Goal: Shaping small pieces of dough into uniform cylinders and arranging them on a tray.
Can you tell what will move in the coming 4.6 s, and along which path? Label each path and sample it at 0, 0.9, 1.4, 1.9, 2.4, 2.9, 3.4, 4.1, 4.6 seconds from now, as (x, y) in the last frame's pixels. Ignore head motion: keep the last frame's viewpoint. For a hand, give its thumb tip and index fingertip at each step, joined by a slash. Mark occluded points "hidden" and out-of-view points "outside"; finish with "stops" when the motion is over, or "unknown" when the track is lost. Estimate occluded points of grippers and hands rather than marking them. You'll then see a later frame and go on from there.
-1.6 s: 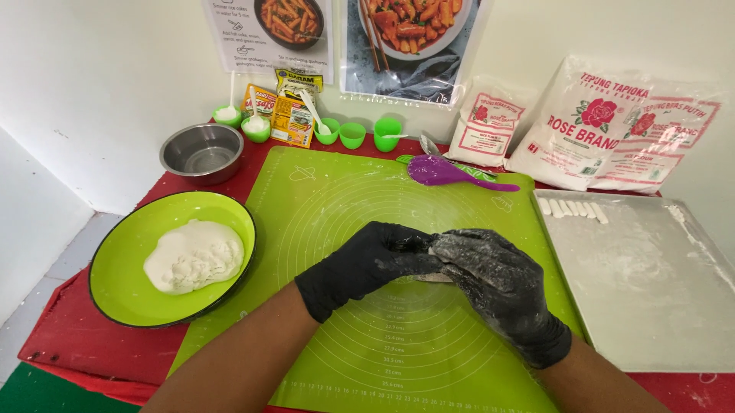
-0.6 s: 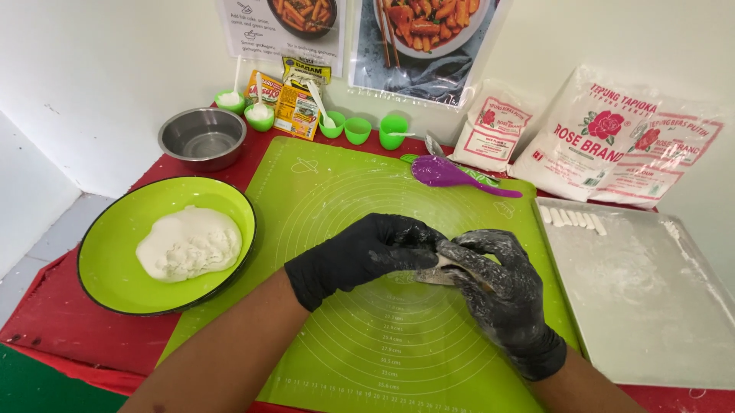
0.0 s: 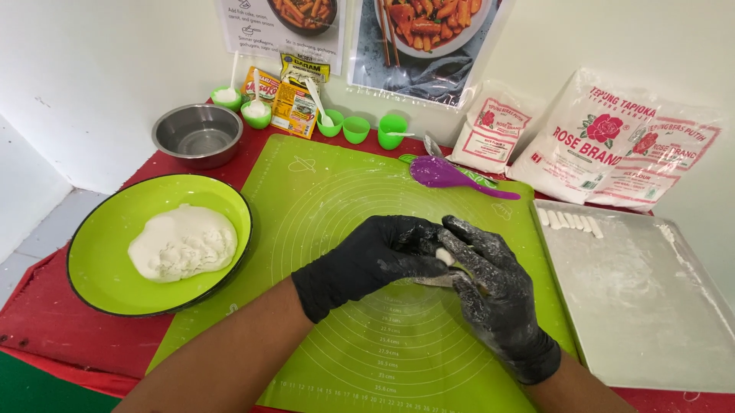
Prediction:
small white dough piece: (444, 256) (408, 198) (426, 257) (449, 274) (447, 257) (447, 258) (463, 266) hidden hidden
metal scraper with wooden handle: (452, 280) (519, 251) (515, 265) stops
left hand: (444, 272)/(453, 252) (413, 199)/(415, 181) (435, 281)/(430, 256) (434, 267)/(441, 276) (441, 276)/(452, 263) (445, 275)/(452, 253) (436, 255)/(448, 264) (393, 193)/(437, 196) (353, 178)/(386, 167)
right hand: (454, 270)/(445, 239) (504, 257)/(507, 220) (434, 285)/(431, 246) (446, 282)/(445, 264) (451, 270)/(445, 253) (452, 266)/(449, 249) (453, 271)/(461, 252) (434, 253)/(423, 219) (377, 215)/(367, 166)

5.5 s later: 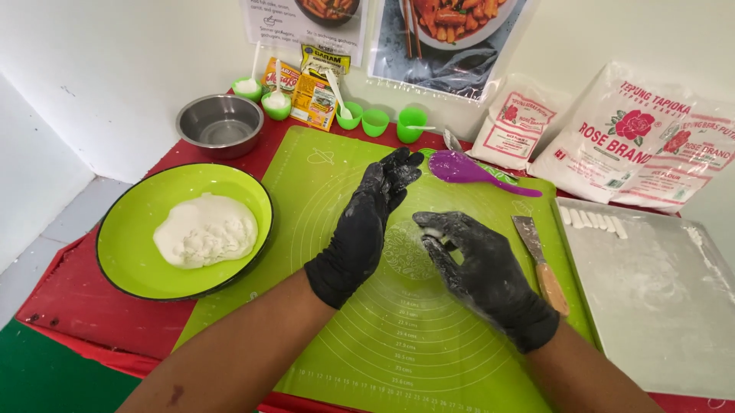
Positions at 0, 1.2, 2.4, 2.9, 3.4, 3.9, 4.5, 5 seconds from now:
small white dough piece: (432, 233) hidden hidden hidden (417, 269) (418, 260) stops
left hand: (377, 168)/(403, 153) (376, 163)/(398, 147) (383, 166)/(398, 143) (383, 165)/(400, 144) (383, 167)/(393, 142) stops
right hand: (425, 239)/(416, 225) (423, 289)/(413, 255) (414, 306)/(389, 270) (430, 294)/(400, 254) (428, 280)/(411, 260) (420, 294)/(393, 254) (444, 274)/(418, 233) (439, 279)/(414, 251)

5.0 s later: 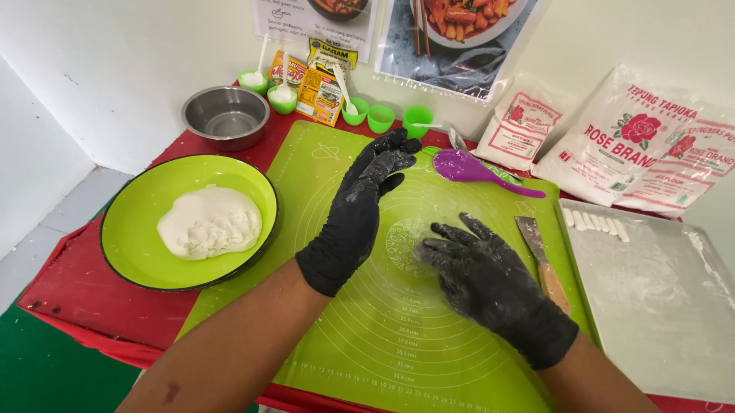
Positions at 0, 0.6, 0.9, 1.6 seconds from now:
small white dough piece: (422, 251) (422, 256) (419, 261) (410, 261)
right hand: (441, 275)/(417, 248) (425, 269)/(415, 245) (429, 260)/(417, 235) (420, 267)/(406, 243)

